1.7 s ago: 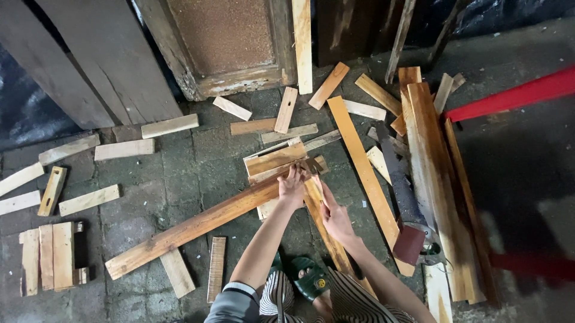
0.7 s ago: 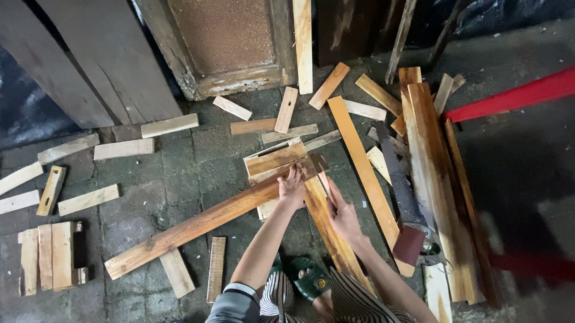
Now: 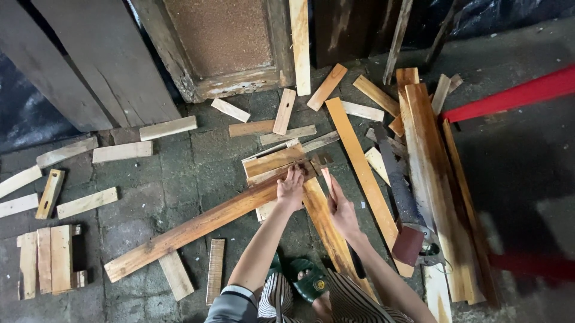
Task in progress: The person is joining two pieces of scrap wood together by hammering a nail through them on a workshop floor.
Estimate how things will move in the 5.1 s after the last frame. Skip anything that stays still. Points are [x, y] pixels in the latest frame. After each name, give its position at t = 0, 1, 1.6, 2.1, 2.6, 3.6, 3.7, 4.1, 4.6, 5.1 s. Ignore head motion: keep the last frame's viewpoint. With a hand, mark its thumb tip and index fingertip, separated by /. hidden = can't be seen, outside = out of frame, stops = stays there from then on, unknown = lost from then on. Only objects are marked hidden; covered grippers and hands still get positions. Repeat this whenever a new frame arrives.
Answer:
left hand: [295, 188]/[302, 178] [295, 188]/[303, 175] [295, 187]/[304, 174] [295, 184]/[303, 173] [297, 183]/[304, 175] [295, 196]/[303, 176] [294, 201]/[300, 178] [298, 204]/[300, 181] [239, 224]/[238, 221] [235, 212]/[228, 215]
right hand: [331, 201]/[332, 178] [329, 204]/[329, 179] [324, 203]/[323, 180] [323, 203]/[321, 180] [323, 203]/[324, 179] [328, 210]/[328, 193] [327, 213]/[329, 212] [325, 204]/[330, 211] stops

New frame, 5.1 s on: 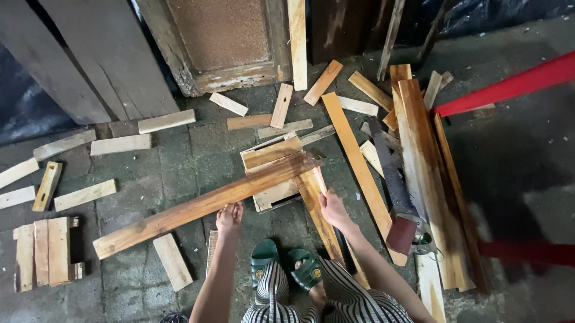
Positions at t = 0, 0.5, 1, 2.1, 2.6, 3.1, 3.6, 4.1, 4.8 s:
left hand: [230, 204]/[223, 207] [229, 205]/[233, 206] [297, 174]/[292, 153] [298, 175]/[296, 153] [298, 190]/[296, 172] [299, 197]/[297, 169] [290, 195]/[297, 170] [288, 199]/[297, 169] [290, 200]/[297, 169]
right hand: [318, 197]/[323, 204] [318, 198]/[323, 206] [322, 195]/[324, 201] [318, 195]/[320, 201] [320, 194]/[323, 197] [323, 202]/[320, 182] [318, 201]/[318, 181] [319, 197]/[320, 179] [318, 195]/[320, 175]

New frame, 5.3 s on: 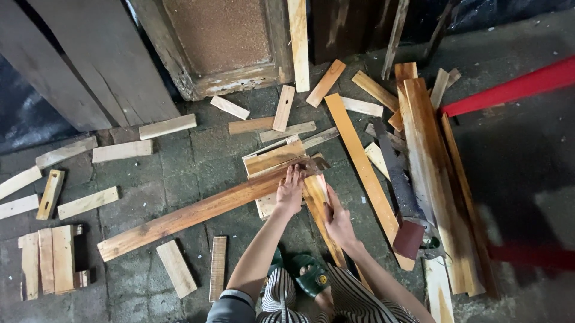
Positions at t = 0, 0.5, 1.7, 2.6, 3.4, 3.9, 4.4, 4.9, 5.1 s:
left hand: [296, 203]/[303, 174] [297, 206]/[302, 175] [297, 207]/[297, 187] [297, 199]/[297, 182] [297, 205]/[302, 173] stops
right hand: [324, 207]/[326, 185] [323, 208]/[324, 186] [318, 206]/[311, 186] [321, 210]/[319, 192] [329, 206]/[330, 183] [325, 203]/[324, 181] [326, 205]/[326, 181] stops

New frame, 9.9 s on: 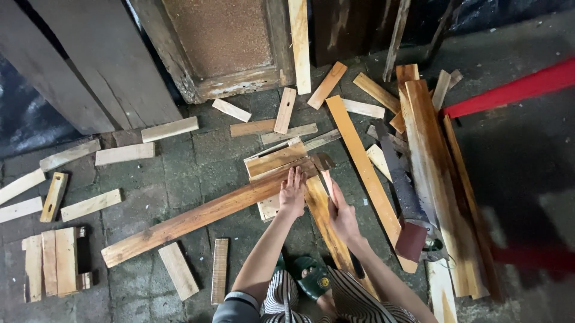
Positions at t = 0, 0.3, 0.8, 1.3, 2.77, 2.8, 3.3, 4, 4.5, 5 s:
claw hammer with wooden handle: [332, 196] [329, 195] [333, 195] [328, 195] [327, 192] [327, 192] [327, 192] [327, 194] [322, 200] [322, 198]
right hand: [327, 201]/[327, 181] [329, 203]/[330, 180] [332, 205]/[333, 180] [327, 202]/[328, 183] [322, 199]/[324, 180] [323, 199]/[325, 180] [323, 197]/[322, 177] [328, 204]/[327, 181] [325, 209]/[317, 187] [322, 206]/[317, 182]

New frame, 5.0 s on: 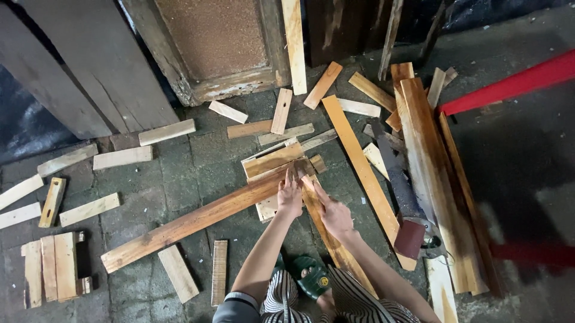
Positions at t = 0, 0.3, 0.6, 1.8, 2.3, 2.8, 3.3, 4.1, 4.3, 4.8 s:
left hand: [293, 200]/[302, 184] [294, 208]/[301, 181] [294, 206]/[301, 178] [299, 201]/[303, 176] [295, 208]/[301, 176] [295, 209]/[301, 176] [295, 206]/[301, 175] [299, 193]/[301, 180] [304, 172]/[303, 161] [299, 163]/[307, 161]
right hand: [320, 206]/[314, 183] [322, 205]/[316, 184] [324, 204]/[316, 182] [323, 209]/[322, 187] [323, 205]/[329, 213] [324, 207]/[329, 206] [319, 204]/[325, 204] [326, 210]/[329, 214] stops

